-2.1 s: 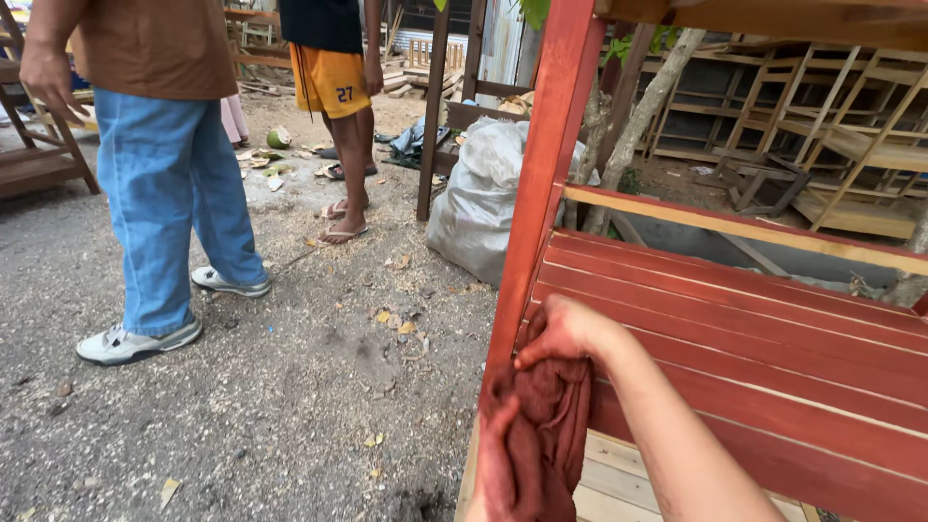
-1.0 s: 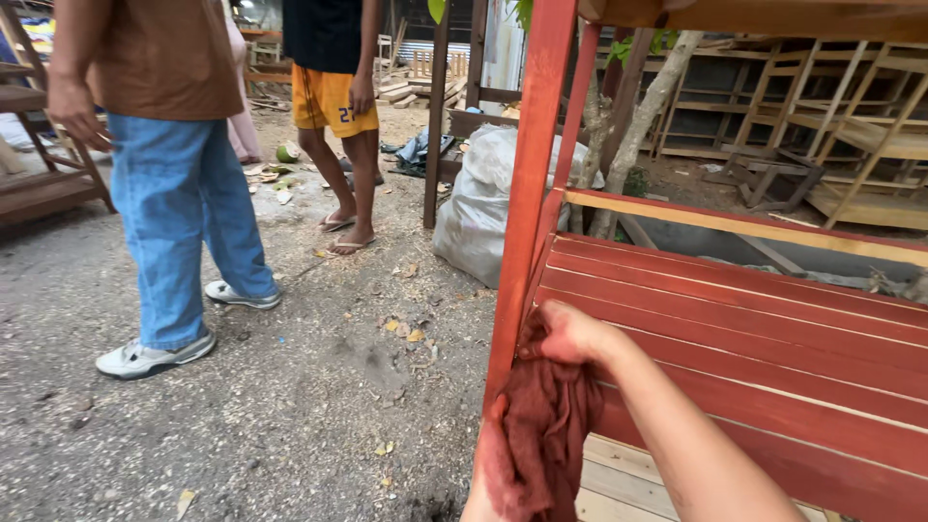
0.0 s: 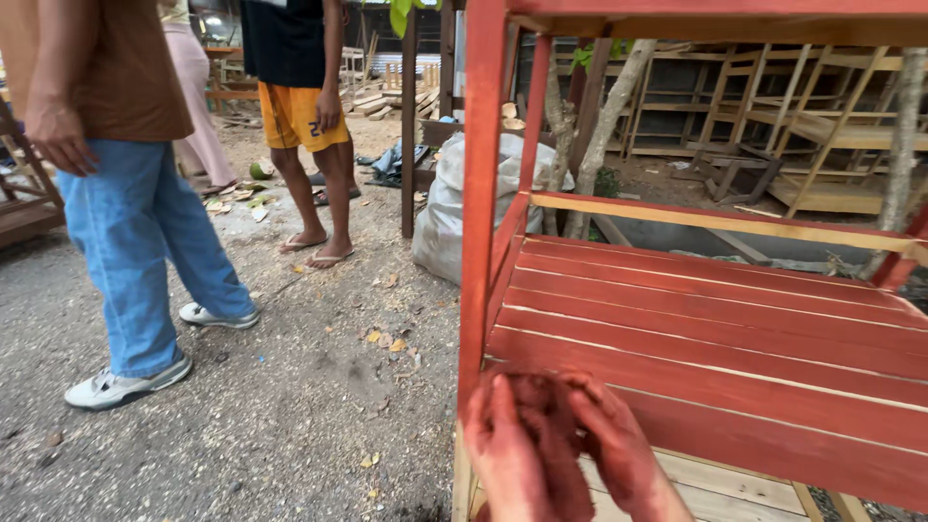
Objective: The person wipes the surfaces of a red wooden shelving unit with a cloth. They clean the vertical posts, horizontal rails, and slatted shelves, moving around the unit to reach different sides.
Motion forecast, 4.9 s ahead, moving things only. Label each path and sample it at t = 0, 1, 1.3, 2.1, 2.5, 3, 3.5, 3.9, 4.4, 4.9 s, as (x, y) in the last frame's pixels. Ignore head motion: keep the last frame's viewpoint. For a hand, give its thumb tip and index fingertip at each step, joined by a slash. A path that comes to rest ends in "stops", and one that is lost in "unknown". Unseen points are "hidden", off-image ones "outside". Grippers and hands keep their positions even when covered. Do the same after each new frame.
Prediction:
red-stained cloth: (551, 435) (576, 287) (504, 270) (535, 196) (506, 236) (532, 212) (538, 224) (544, 231) (547, 165) (574, 208)
left hand: (497, 377)/(511, 371) (541, 343)/(529, 320) (518, 337)/(521, 314) (536, 327)/(535, 302) (549, 314)/(546, 283) (530, 316)/(536, 303) (536, 338)/(541, 322) (520, 310)/(519, 288) (542, 315)/(533, 281) (574, 288)/(567, 266)
right hand: (573, 394)/(556, 378) (636, 241)/(568, 252) (504, 252)/(525, 240) (532, 176)/(547, 176) (498, 236)/(507, 218) (524, 184)/(536, 179) (541, 202)/(527, 212) (534, 205)/(526, 204) (568, 138)/(556, 140) (544, 211)/(537, 192)

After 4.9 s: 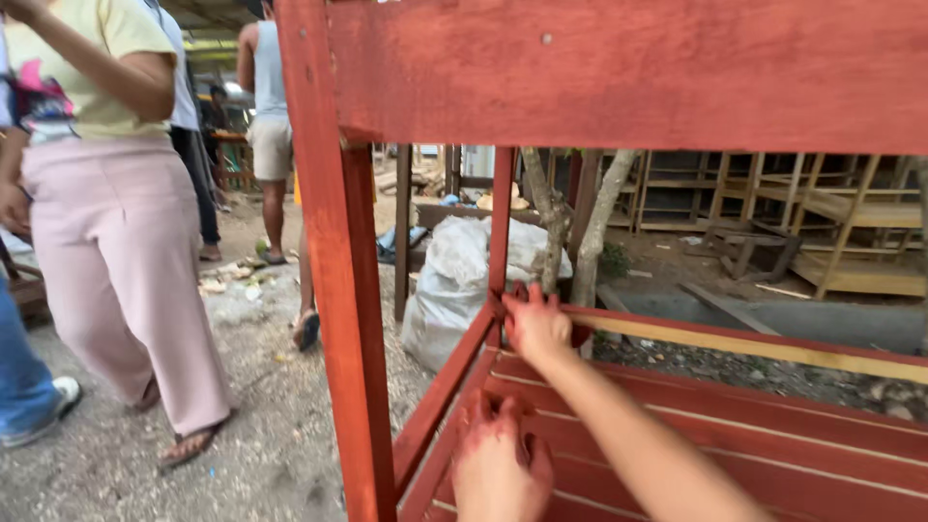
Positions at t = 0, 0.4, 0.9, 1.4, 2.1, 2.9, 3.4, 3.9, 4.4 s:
red-stained cloth: (548, 319) (561, 322) (713, 345) (632, 327) (727, 342) (656, 355) (606, 365) (528, 381) (477, 369)
left hand: (529, 441)/(523, 410) (536, 447)/(537, 416) (561, 401)/(557, 375) (560, 399)/(568, 382) (591, 400)/(597, 379) (594, 386)/(588, 365) (581, 359)/(550, 331) (516, 366)/(494, 344) (480, 431)/(455, 396)
right hand: (515, 322)/(508, 300) (560, 344)/(554, 335) (723, 366)/(685, 333) (612, 342)/(591, 329) (745, 366)/(716, 346) (662, 378)/(658, 338) (604, 365)/(605, 333) (521, 365)/(524, 341) (471, 353)/(481, 329)

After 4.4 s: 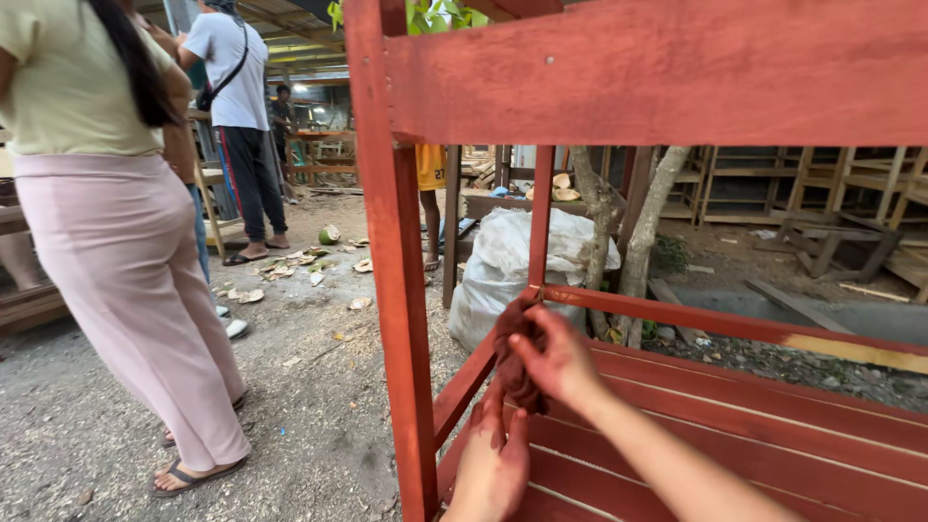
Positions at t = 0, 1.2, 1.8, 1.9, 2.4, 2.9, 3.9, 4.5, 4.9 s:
red-stained cloth: (519, 355) (462, 404) (504, 345) (547, 328) (663, 381) (727, 406) (716, 368) (673, 343) (704, 363)
left hand: (520, 412)/(497, 379) (506, 480)/(483, 441) (540, 475)/(518, 427) (557, 474)/(533, 421) (627, 384)/(613, 369) (703, 370)/(717, 383) (708, 356)/(697, 346) (669, 315)/(616, 295) (694, 310)/(675, 298)
right hand: (514, 340)/(524, 318) (469, 440)/(457, 404) (522, 366)/(505, 359) (552, 346)/(538, 337) (661, 365)/(666, 346) (740, 369)/(746, 355) (730, 378)/(728, 334) (723, 379)/(722, 359) (726, 371)/(721, 357)

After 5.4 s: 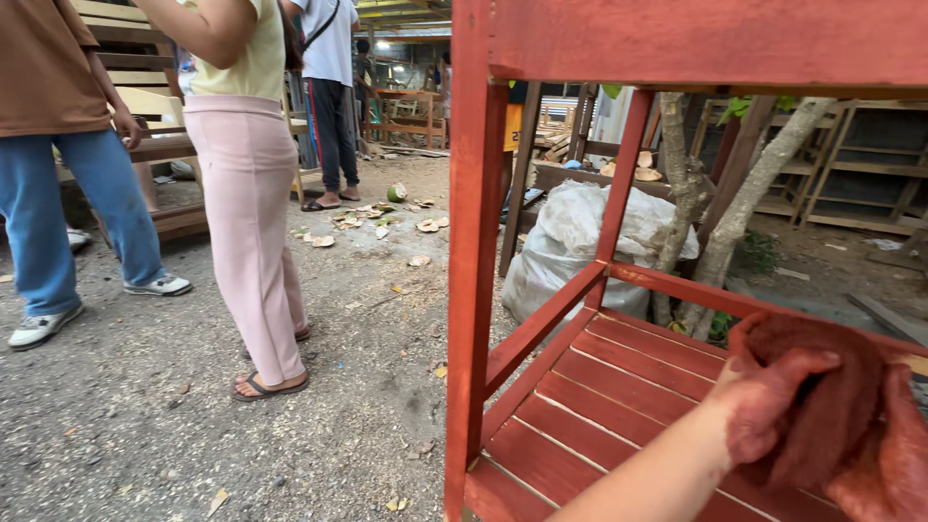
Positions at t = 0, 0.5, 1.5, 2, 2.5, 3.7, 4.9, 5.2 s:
red-stained cloth: (819, 399) (808, 408) (800, 402) (829, 427) (858, 427) (661, 283) outside outside
left hand: (836, 365)/(783, 315) (821, 365)/(733, 329) (808, 327)/(754, 324) (814, 327)/(860, 376) (815, 326)/(778, 342) (626, 368)/(610, 354) (695, 402)/(674, 386) (697, 392)/(677, 377)
right hand: (830, 380)/(820, 365) (864, 387)/(844, 374) (872, 384)/(815, 377) outside/(861, 355) outside/(835, 348) (647, 301)/(634, 287) outside outside/(922, 361)

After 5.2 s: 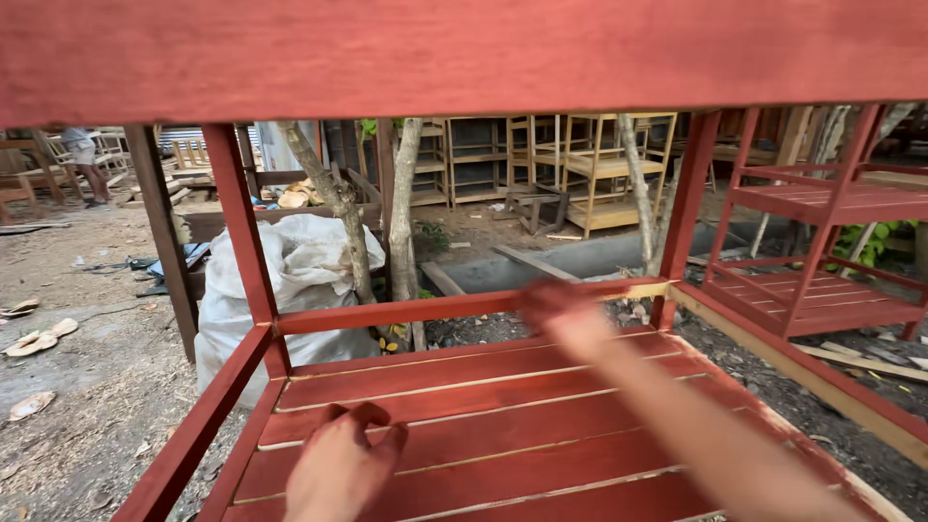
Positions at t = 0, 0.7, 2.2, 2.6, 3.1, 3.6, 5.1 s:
red-stained cloth: (548, 304) (606, 306) (551, 332) (615, 300) (625, 304) (611, 301) (617, 296)
left hand: (400, 429)/(382, 420) (421, 410)/(399, 399) (583, 326)/(550, 288) (628, 325)/(611, 273) (642, 304)/(630, 281) (656, 291)/(654, 288) (660, 295)/(661, 289)
right hand: (537, 323)/(524, 305) (615, 322)/(594, 312) (612, 360)/(599, 321) (770, 413)/(760, 388) (678, 330)/(669, 319) (659, 358)/(656, 332) (657, 363)/(649, 344)

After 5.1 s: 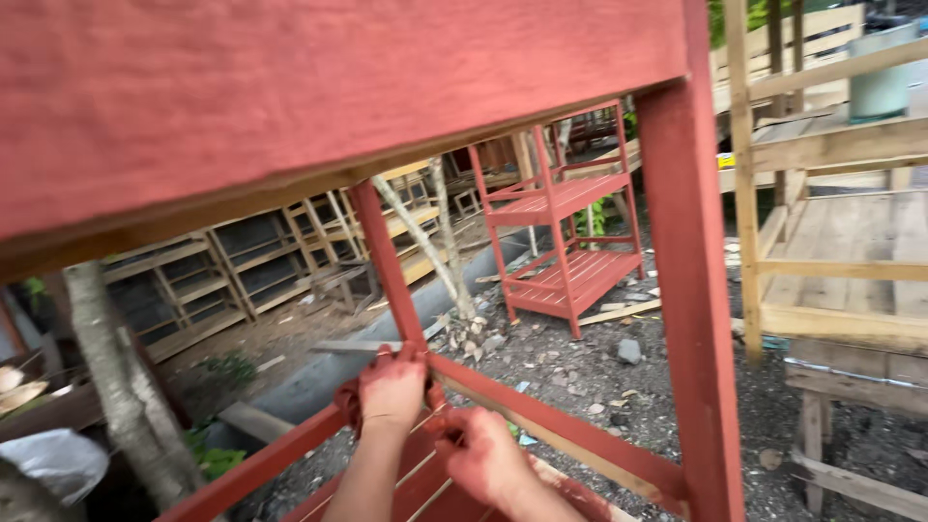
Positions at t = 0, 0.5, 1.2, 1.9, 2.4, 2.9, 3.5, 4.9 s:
red-stained cloth: (374, 391) (372, 411) (376, 377) (425, 395) (460, 418) (565, 469) outside outside
left hand: (417, 368)/(417, 359) (416, 400)/(419, 376) (398, 344)/(384, 347) (407, 356)/(389, 371) (449, 370)/(443, 369) (553, 412)/(529, 410) (660, 470)/(622, 437) outside
right hand: (440, 449)/(424, 430) (450, 436)/(436, 415) (454, 436)/(440, 422) (471, 399)/(453, 375) (499, 383)/(476, 357) (689, 445)/(652, 419) (712, 504)/(682, 474) (579, 503)/(502, 470)

